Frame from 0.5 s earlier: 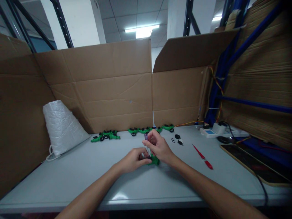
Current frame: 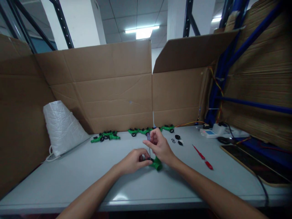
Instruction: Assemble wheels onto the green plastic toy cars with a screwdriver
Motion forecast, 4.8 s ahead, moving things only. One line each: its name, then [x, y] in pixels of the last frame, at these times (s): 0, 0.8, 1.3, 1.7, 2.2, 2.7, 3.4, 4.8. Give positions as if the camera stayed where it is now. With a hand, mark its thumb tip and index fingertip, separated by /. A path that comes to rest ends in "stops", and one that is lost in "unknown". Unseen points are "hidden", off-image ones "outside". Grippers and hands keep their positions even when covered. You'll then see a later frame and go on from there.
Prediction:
green plastic toy car body: [156, 164] [154, 161] [155, 162] [155, 164] [152, 163] [145, 154] [143, 153] [142, 150]
left hand: [152, 163]/[149, 162] [150, 160]/[151, 159] [152, 161]/[150, 161] [153, 163]/[151, 162] [152, 163]/[149, 162] [143, 153]/[145, 152] [138, 148]/[142, 149] [137, 150]/[140, 149]
right hand: [144, 141]/[151, 138] [146, 138]/[145, 138] [142, 140]/[145, 140] [142, 141]/[147, 142] [143, 141]/[148, 142] [146, 138]/[147, 141] [149, 146]/[148, 143] [149, 150]/[149, 148]

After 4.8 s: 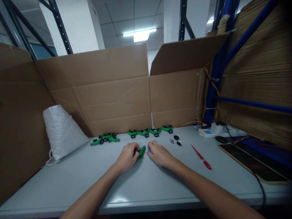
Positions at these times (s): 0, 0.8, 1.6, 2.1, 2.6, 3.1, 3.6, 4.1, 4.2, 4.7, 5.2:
purple and red handled screwdriver: [151, 152] [151, 151] [155, 158] [154, 158] [154, 159] [153, 160] stops
left hand: [137, 152]/[140, 151] [136, 153]/[140, 151] [133, 143]/[133, 147] [131, 148]/[129, 150] [133, 149]/[132, 151] [138, 146]/[138, 152] [142, 151]/[140, 154] [143, 153]/[141, 149] stops
right hand: [149, 152]/[149, 150] [149, 152]/[149, 150] [149, 149]/[150, 149] [149, 150]/[150, 149] [149, 152]/[149, 149] [147, 155]/[147, 154] [145, 155]/[146, 154] [151, 145]/[150, 146] stops

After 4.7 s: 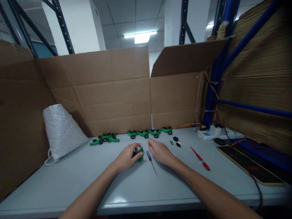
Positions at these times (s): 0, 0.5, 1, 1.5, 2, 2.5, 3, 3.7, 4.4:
left hand: [143, 153]/[142, 149] [143, 154]/[142, 148] [145, 160]/[142, 148] [143, 161]/[138, 150] [143, 158]/[139, 152] [144, 163]/[139, 154] stops
right hand: [151, 146]/[149, 148] [152, 146]/[149, 148] [153, 145]/[149, 147] [150, 147]/[149, 148] [150, 148]/[150, 149] [154, 148]/[154, 145] [163, 142]/[160, 140] [179, 139]/[176, 139] [178, 140]/[174, 139]

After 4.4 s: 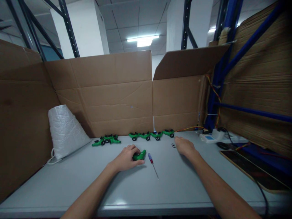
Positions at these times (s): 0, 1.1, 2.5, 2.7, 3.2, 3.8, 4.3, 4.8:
green plastic toy car body: [141, 156] [141, 156] [135, 143] [134, 144] [133, 146] [133, 148] [135, 149] [136, 149]
left hand: [144, 163]/[140, 156] [141, 161]/[140, 157] [141, 147]/[135, 144] [139, 144]/[135, 144] [137, 143]/[136, 142] [138, 145]/[137, 143] [137, 145]/[138, 143] [140, 144]/[140, 145]
right hand: [180, 143]/[176, 142] [152, 145]/[148, 145] [149, 143]/[147, 145] [148, 143]/[148, 144] [149, 143]/[149, 144] [152, 140]/[152, 140] [151, 139]/[151, 141] [150, 140]/[150, 141]

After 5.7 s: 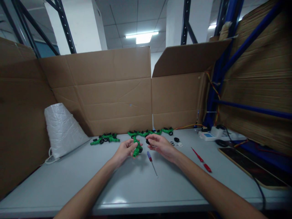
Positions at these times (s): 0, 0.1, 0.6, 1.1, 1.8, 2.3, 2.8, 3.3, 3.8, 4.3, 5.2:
green plastic toy car body: [137, 148] [137, 147] [139, 148] [138, 147] [140, 149] [141, 154] [141, 153] [140, 152] stops
black toy wheel: [148, 142] [147, 141] [148, 142] [148, 142] [148, 142] [145, 147] [144, 148] stops
left hand: [139, 143]/[140, 143] [139, 143]/[140, 143] [139, 144]/[142, 143] [139, 143]/[139, 146] [141, 145]/[139, 146] [143, 150]/[142, 149] [143, 150]/[142, 148] [142, 147]/[140, 148] stops
right hand: [148, 140]/[147, 139] [148, 140]/[146, 140] [148, 140]/[146, 139] [148, 140]/[146, 140] [147, 142]/[149, 141] [145, 146]/[147, 145] [145, 149]/[145, 147] [143, 151]/[144, 148] [144, 153]/[143, 147] [142, 151]/[144, 151] [143, 150]/[146, 155]

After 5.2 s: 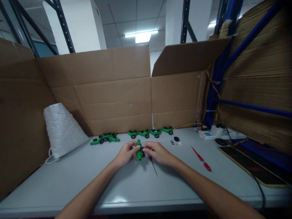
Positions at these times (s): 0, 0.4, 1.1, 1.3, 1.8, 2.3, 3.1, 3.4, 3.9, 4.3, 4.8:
left hand: [141, 147]/[140, 148] [140, 143]/[140, 147] [141, 146]/[142, 148] [141, 147]/[143, 148] [142, 147]/[145, 149] [142, 148]/[146, 146] [138, 142]/[139, 148] [129, 136]/[144, 146] [143, 149]/[140, 146] [143, 148]/[142, 146] [146, 152]/[145, 151]
right hand: [143, 149]/[146, 154] [143, 146]/[146, 150] [143, 148]/[146, 152] [143, 148]/[146, 152] [144, 150]/[148, 154] [144, 150]/[147, 154] [142, 147]/[145, 152] [143, 144]/[147, 150] [142, 146]/[145, 151] [143, 143]/[146, 147] [142, 144]/[145, 152]

